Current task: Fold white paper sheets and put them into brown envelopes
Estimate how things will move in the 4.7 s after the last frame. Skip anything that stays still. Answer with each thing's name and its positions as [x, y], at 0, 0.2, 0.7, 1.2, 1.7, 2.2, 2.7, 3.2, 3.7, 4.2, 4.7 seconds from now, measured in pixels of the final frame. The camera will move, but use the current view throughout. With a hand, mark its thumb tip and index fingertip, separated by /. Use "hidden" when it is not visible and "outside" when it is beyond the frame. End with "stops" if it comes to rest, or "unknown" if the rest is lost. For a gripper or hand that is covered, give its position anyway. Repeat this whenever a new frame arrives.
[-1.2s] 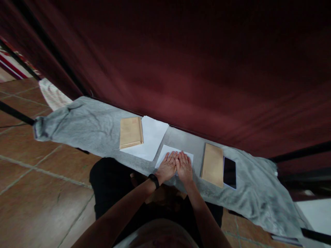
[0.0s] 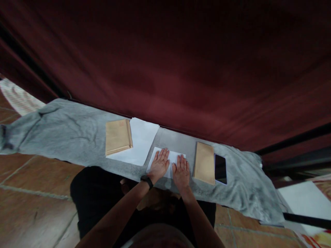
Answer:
left hand: [168, 161]/[170, 152] [167, 161]/[169, 152] [167, 161]/[169, 152] [164, 157]/[161, 148] [167, 164]/[166, 154] [164, 164]/[166, 155] [162, 165]/[160, 154] [161, 167]/[158, 156] [173, 178]/[174, 167] [173, 186]/[174, 175] [168, 181]/[172, 174]
right hand: [175, 165]/[179, 157] [174, 164]/[176, 156] [173, 163]/[174, 155] [179, 164]/[183, 156] [179, 164]/[183, 156] [168, 162]/[170, 154] [176, 167]/[181, 158] [178, 169]/[183, 160] [179, 168]/[179, 161] [169, 161]/[169, 154] [172, 172]/[171, 163]

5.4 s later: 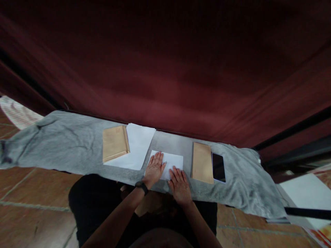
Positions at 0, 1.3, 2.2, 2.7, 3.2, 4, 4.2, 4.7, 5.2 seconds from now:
left hand: [164, 164]/[163, 155] [162, 166]/[157, 154] [163, 168]/[159, 156] [162, 166]/[159, 156] [177, 170]/[176, 160] [161, 164]/[159, 155] [161, 164]/[158, 154] [158, 166]/[155, 156] [161, 175]/[165, 164]
right hand: [170, 181]/[170, 171] [172, 169]/[176, 159] [166, 180]/[170, 169] [171, 183]/[177, 171] [173, 182]/[177, 171] [169, 166]/[172, 158] [172, 167]/[178, 158] [177, 170]/[182, 162] [165, 177]/[168, 166]

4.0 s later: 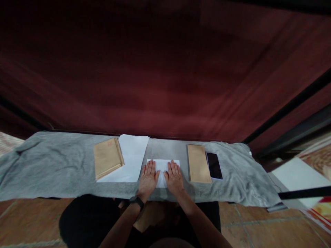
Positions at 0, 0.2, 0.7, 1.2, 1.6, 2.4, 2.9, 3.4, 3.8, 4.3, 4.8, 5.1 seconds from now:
left hand: [158, 172]/[155, 162] [158, 172]/[153, 162] [155, 174]/[151, 164] [159, 183]/[162, 171] [151, 179]/[148, 169] [148, 164]/[149, 160] [176, 192]/[180, 186] [165, 182]/[164, 172] [166, 181]/[165, 172] [165, 176]/[168, 165] [158, 172]/[155, 162] [169, 181]/[170, 169]
right hand: [166, 173]/[168, 163] [170, 173]/[174, 163] [174, 175]/[179, 166] [163, 184]/[165, 173] [172, 183]/[175, 172] [176, 179]/[176, 170] [180, 177]/[175, 175] [178, 167]/[178, 161] [180, 168]/[180, 156] [169, 174]/[169, 165] [174, 175]/[179, 165] [173, 173]/[173, 165]

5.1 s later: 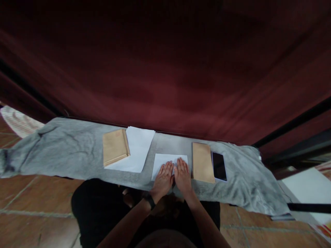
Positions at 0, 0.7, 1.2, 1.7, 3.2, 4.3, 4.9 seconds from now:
left hand: [172, 175]/[174, 165] [167, 167]/[167, 157] [160, 169]/[157, 159] [171, 183]/[171, 171] [160, 192]/[159, 177] [165, 166]/[163, 157] [162, 164]/[162, 156]
right hand: [176, 169]/[176, 161] [174, 167]/[178, 158] [174, 181]/[181, 169] [175, 190]/[182, 177] [179, 196]/[184, 182] [174, 164]/[177, 156] [169, 184]/[170, 172]

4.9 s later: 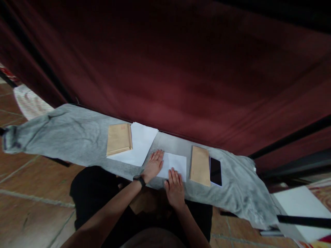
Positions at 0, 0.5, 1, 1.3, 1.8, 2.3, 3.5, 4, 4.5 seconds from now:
folded white paper sheet: [170, 167] [169, 169] [162, 168] [164, 168] [167, 162] stops
left hand: [162, 162]/[163, 154] [162, 158]/[163, 158] [152, 172]/[151, 171] [148, 167]/[150, 166] [155, 165]/[156, 159] [155, 164]/[154, 155] [168, 171]/[173, 162] [170, 171]/[172, 162] [168, 169]/[168, 159]
right hand: [167, 181]/[170, 170] [168, 186]/[169, 175] [174, 188]/[168, 174] [178, 186]/[170, 176] [176, 172]/[175, 170] [176, 169]/[180, 163] [170, 166]/[170, 159] [171, 169]/[173, 160] [172, 170]/[176, 162]

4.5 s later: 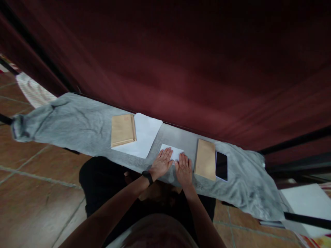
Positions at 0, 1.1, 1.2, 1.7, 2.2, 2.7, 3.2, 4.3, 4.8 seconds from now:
folded white paper sheet: [171, 155] [171, 155] [171, 155] [171, 155] [172, 155] [173, 157] [176, 154] [175, 168] [173, 170]
left hand: [172, 162]/[173, 152] [168, 158]/[168, 148] [173, 160]/[174, 151] [171, 158]/[170, 149] [169, 158]/[167, 148] [170, 157]/[167, 146] [167, 157]/[164, 145] [164, 169]/[174, 164] [161, 169]/[168, 170]
right hand: [177, 163]/[180, 154] [179, 164]/[182, 156] [179, 165]/[182, 156] [179, 164]/[182, 155] [181, 160]/[183, 154] [182, 160]/[181, 158] [187, 162]/[186, 161] [180, 180]/[174, 170] [173, 185]/[172, 172]

